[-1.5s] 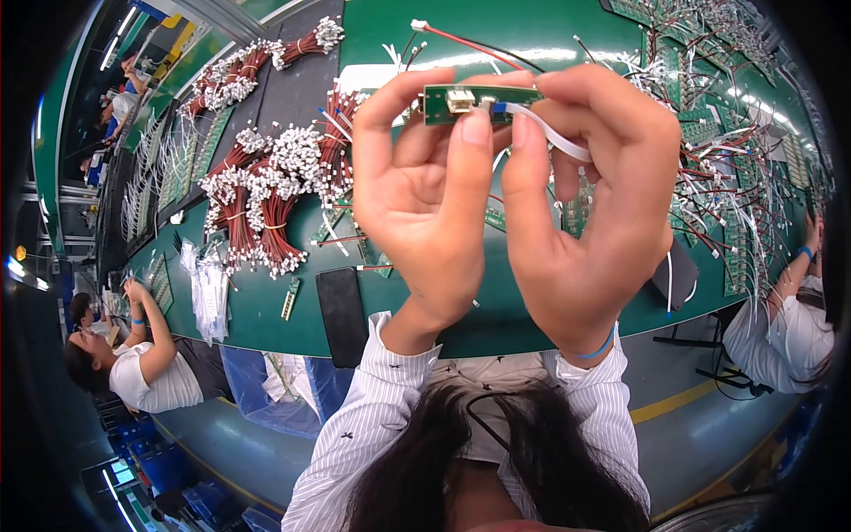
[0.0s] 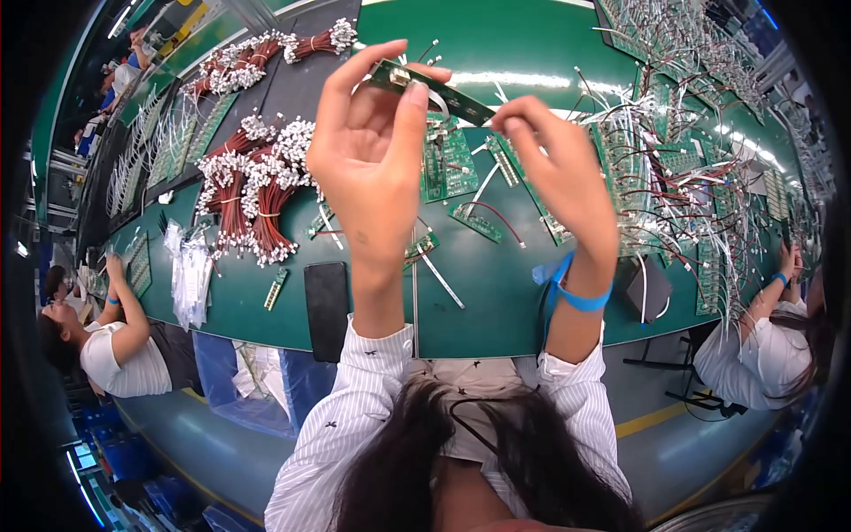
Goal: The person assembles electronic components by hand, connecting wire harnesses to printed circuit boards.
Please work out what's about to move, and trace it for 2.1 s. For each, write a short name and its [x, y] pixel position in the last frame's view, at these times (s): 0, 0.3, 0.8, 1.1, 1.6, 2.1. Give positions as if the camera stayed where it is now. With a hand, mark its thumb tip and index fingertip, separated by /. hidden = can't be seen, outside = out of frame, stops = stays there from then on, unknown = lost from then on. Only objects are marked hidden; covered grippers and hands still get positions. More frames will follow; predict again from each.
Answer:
narrow green circuit board with white socket and ribbon cable: [433, 92] [429, 95] [416, 102] [404, 88] [457, 109] [457, 97]
red and black wire with white plug: hidden hidden [508, 51] [531, 64] [497, 109] [498, 113]
small green circuit board with leads: hidden [455, 211] [485, 174] [486, 184] [500, 161] hidden
left hand: [419, 84]/[391, 41] [417, 88]/[393, 46] [407, 94]/[379, 55] [407, 89]/[383, 55] [466, 111]/[454, 57] [469, 114]/[453, 58]
right hand: [515, 124]/[505, 111] [455, 131]/[436, 144] [527, 88]/[495, 87] [542, 92]/[505, 93] [508, 133]/[499, 110] [524, 151]/[520, 112]

